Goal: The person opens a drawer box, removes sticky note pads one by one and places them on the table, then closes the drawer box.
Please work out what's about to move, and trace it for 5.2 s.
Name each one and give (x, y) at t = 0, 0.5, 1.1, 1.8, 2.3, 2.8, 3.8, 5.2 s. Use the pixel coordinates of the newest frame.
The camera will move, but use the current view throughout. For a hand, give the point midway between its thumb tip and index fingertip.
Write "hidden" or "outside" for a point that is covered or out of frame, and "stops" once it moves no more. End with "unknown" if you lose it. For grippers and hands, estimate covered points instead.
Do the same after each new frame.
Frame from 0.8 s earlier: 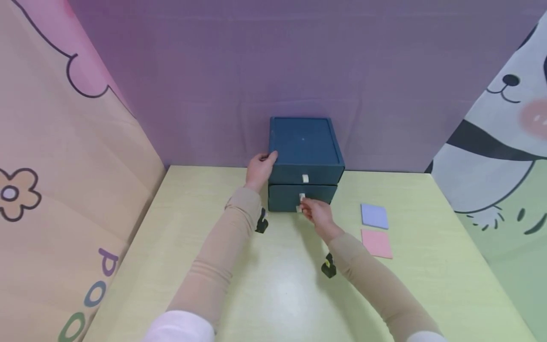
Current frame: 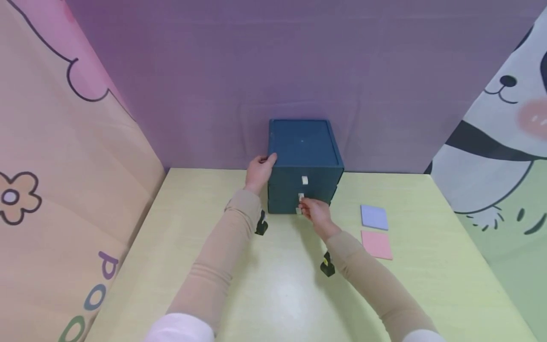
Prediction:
right hand: (302, 200) (302, 200) (302, 203) (302, 214) (302, 214) (296, 212) (298, 214) (299, 217)

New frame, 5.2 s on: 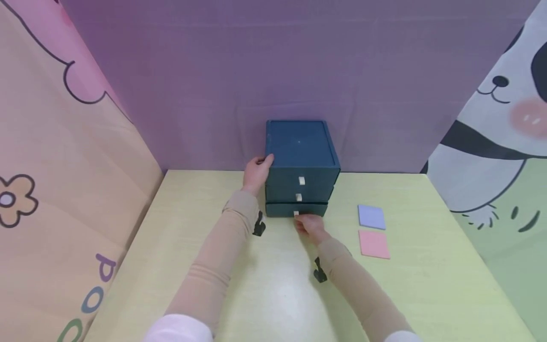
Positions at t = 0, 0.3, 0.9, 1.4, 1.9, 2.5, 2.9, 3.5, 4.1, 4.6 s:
dark blue drawer with white pull tab: (296, 211) (296, 212) (296, 215) (297, 217) (298, 220) (298, 221) (298, 223) (298, 225) stops
right hand: (297, 218) (297, 219) (298, 223) (298, 225) (298, 228) (299, 230) (298, 231) (300, 233) stops

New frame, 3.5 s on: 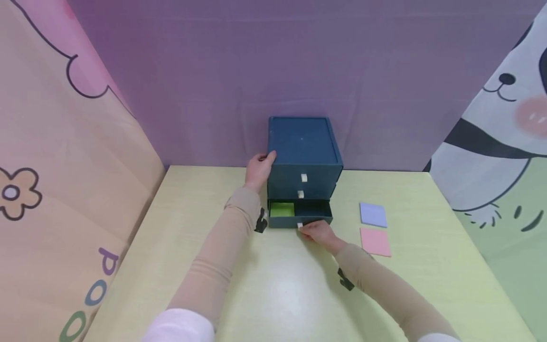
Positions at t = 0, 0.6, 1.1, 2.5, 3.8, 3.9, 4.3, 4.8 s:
dark blue drawer with white pull tab: (300, 222) (301, 223) (301, 225) (302, 232) (303, 241) (303, 242) (304, 245) (303, 247)
right hand: (301, 230) (302, 232) (302, 233) (304, 241) (307, 253) (307, 254) (307, 256) (306, 258)

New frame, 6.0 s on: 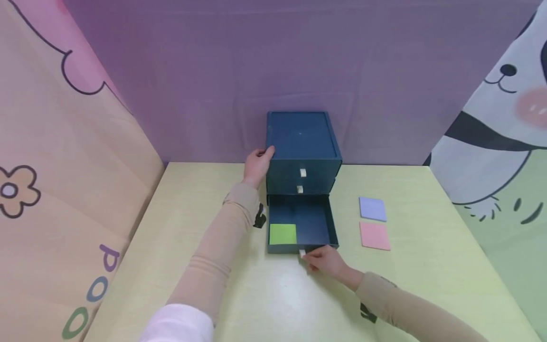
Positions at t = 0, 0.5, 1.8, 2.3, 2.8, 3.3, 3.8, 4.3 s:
right hand: (305, 260) (308, 275) (289, 214) (289, 217) (292, 227) stops

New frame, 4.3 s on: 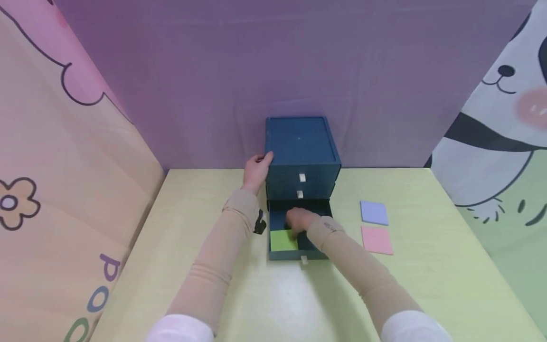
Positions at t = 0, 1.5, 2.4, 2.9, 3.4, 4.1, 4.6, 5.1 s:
green sticky note pad: (284, 240) (289, 238) (289, 233) (285, 229) (287, 225) (297, 224) (312, 223) (327, 228)
right hand: (293, 235) (298, 230) (294, 221) (295, 218) (298, 214) (308, 213) (323, 213) (336, 217)

